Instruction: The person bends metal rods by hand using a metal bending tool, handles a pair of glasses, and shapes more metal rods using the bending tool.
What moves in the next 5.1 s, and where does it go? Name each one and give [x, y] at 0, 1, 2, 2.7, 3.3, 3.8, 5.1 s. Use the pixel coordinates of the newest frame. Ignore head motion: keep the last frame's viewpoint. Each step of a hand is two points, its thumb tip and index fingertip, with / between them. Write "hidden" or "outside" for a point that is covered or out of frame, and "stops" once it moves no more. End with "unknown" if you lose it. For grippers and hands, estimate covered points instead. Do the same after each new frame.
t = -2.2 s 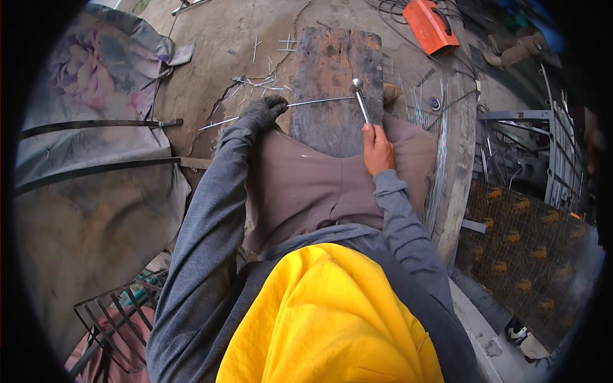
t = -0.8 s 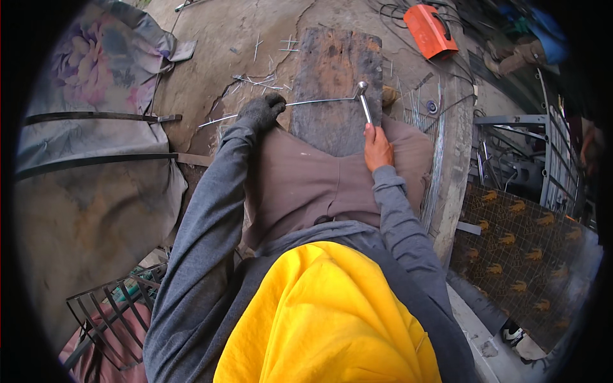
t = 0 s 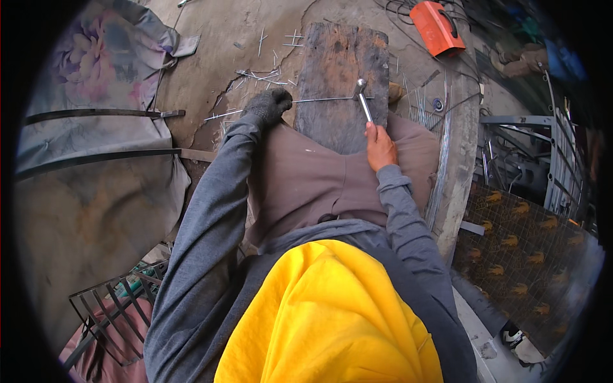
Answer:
steel hammer: [366, 107] [360, 106] [365, 106] [356, 109] [351, 103] [352, 107] [346, 102]
thin metal rod: [290, 102] [296, 103] [307, 100] [313, 100] [315, 99] [320, 99] [326, 97]
right hand: [369, 124]/[371, 133] [366, 125]/[367, 134] [369, 125]/[369, 134] [360, 127]/[363, 138] [356, 123]/[361, 133] [356, 124]/[360, 135] [354, 120]/[359, 132]

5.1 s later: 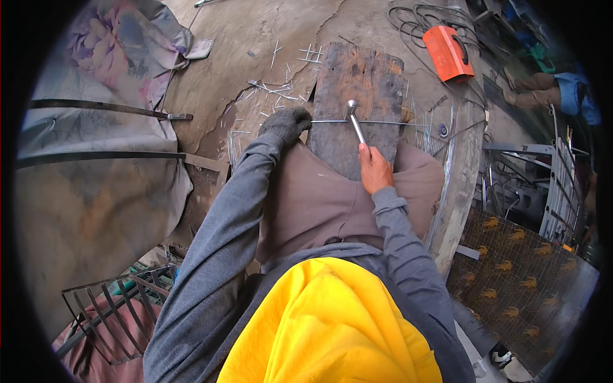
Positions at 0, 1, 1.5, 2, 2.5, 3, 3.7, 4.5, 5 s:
thin metal rod: [336, 121] [340, 120] [342, 121] [338, 119] [342, 116] [351, 115] stops
right hand: [363, 147]/[366, 158] [365, 148]/[366, 156] [357, 149]/[361, 159] [356, 149]/[359, 157] [351, 147]/[354, 154] [352, 148]/[356, 159] [358, 148]/[363, 159] [357, 138]/[360, 147] [354, 140]/[358, 152]

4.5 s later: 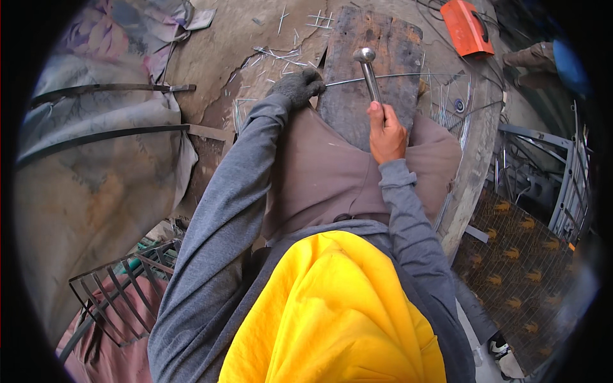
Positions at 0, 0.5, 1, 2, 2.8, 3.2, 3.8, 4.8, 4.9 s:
steel hammer: [371, 82] [367, 88] [367, 85] [369, 87] [355, 90] [376, 107] [387, 116] [393, 113] [392, 112]
thin metal rod: [364, 79] [364, 78] [364, 77] [365, 76] [361, 77] [358, 76] [341, 24] [422, 81] [422, 81]
left hand: [321, 85]/[317, 85] [324, 85]/[318, 84] [324, 86]/[319, 86] [325, 85]/[318, 85] [323, 85]/[317, 86] [313, 89]/[310, 88] [329, 94]/[327, 93] [399, 100]/[427, 98] [399, 99]/[428, 98]
right hand: [373, 106]/[375, 115] [369, 108]/[373, 120] [372, 106]/[378, 118] [373, 108]/[378, 119] [363, 109]/[371, 122] [381, 127]/[384, 142] [393, 135]/[388, 146] [399, 130]/[389, 141] [399, 130]/[389, 141]

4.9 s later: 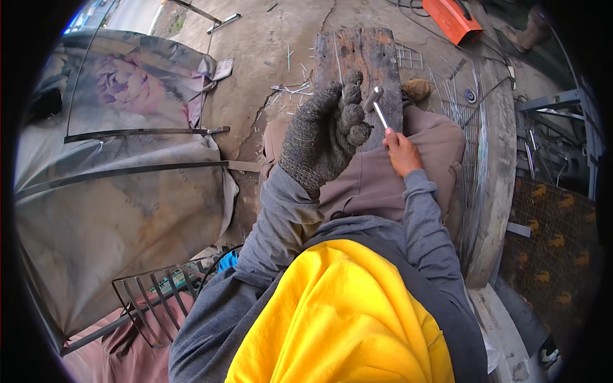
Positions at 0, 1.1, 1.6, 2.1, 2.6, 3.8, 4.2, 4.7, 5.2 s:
steel hammer: [381, 114] [376, 110] [394, 122] [409, 140] [407, 130] [382, 115] [397, 126] stops
thin metal rod: [339, 69] [300, 56] [338, 95] [337, 120] [340, 120] [333, 120] [336, 132] [348, 113] [353, 111]
left hand: [326, 91]/[352, 80] [339, 104]/[336, 100] [295, 121]/[295, 116] [290, 143]/[290, 141] [293, 142]/[292, 141] [289, 144]/[289, 141] [331, 138]/[349, 135] [339, 116]/[358, 115] [350, 122]/[367, 122]
right hand: [389, 128]/[388, 143] [380, 123]/[380, 137] [396, 148]/[399, 162] [410, 160]/[413, 167] [410, 150]/[410, 159] [390, 133]/[399, 132] [402, 143]/[411, 148] stops

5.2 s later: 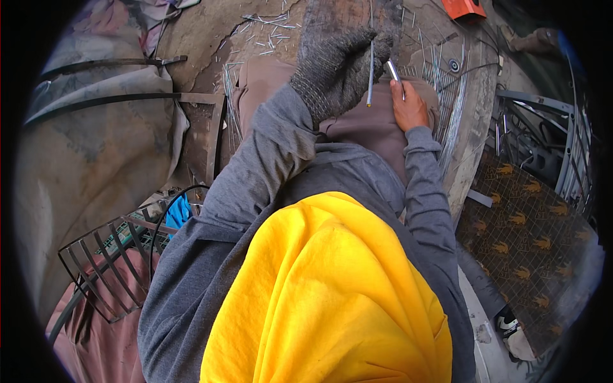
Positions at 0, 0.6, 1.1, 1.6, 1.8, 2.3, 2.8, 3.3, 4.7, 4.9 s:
steel hammer: [392, 68] [389, 66] [386, 56] [378, 43] [373, 49] [395, 42] [370, 53] [384, 42] [384, 52] [384, 56]
thin metal rod: [372, 29] [340, 45] [341, 48] [339, 49] [341, 49] [335, 49] [328, 49] [322, 49] [301, 54] [302, 53]
left hand: [366, 38]/[383, 44] [288, 54]/[288, 54] [289, 60]/[291, 57] [287, 61]/[288, 57] [288, 60]/[289, 56] [280, 59]/[280, 56] unknown
right hand: [393, 82]/[398, 88] [394, 85]/[397, 91] [391, 75]/[395, 77] [383, 63]/[389, 65] [378, 68]/[385, 68] [396, 65]/[402, 63] [374, 72]/[384, 74] [388, 64]/[395, 62] [387, 69]/[394, 73] [388, 75]/[393, 77]

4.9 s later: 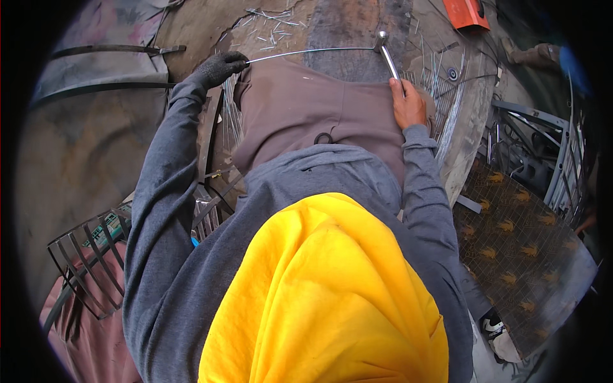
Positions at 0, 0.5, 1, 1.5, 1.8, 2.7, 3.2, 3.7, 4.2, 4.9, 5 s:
steel hammer: [390, 61] [405, 64] [409, 45] [402, 66] [401, 58] [379, 54] [379, 46] [379, 51] [377, 53] [380, 49] [376, 53]
thin metal rod: [306, 51] [320, 49] [322, 52] [324, 53] [321, 53] [320, 50] [322, 50] [327, 49] [336, 49] [345, 48] [346, 49]
left hand: [244, 65]/[245, 63] [260, 63]/[260, 59] [260, 65]/[261, 58] [261, 64]/[262, 59] [261, 64]/[261, 59] [261, 62]/[263, 58] [264, 62]/[264, 59] [273, 60]/[272, 55] [287, 58]/[286, 54] [294, 56]/[296, 54] [295, 56]/[297, 54]
right hand: [392, 80]/[396, 83] [404, 83]/[407, 87] [409, 68]/[413, 70] [406, 81]/[413, 83] [402, 79]/[408, 76] [384, 73]/[390, 76] [384, 68]/[388, 68] [383, 71]/[389, 70] [380, 72]/[385, 76] [384, 70]/[389, 74] [379, 73]/[385, 77]

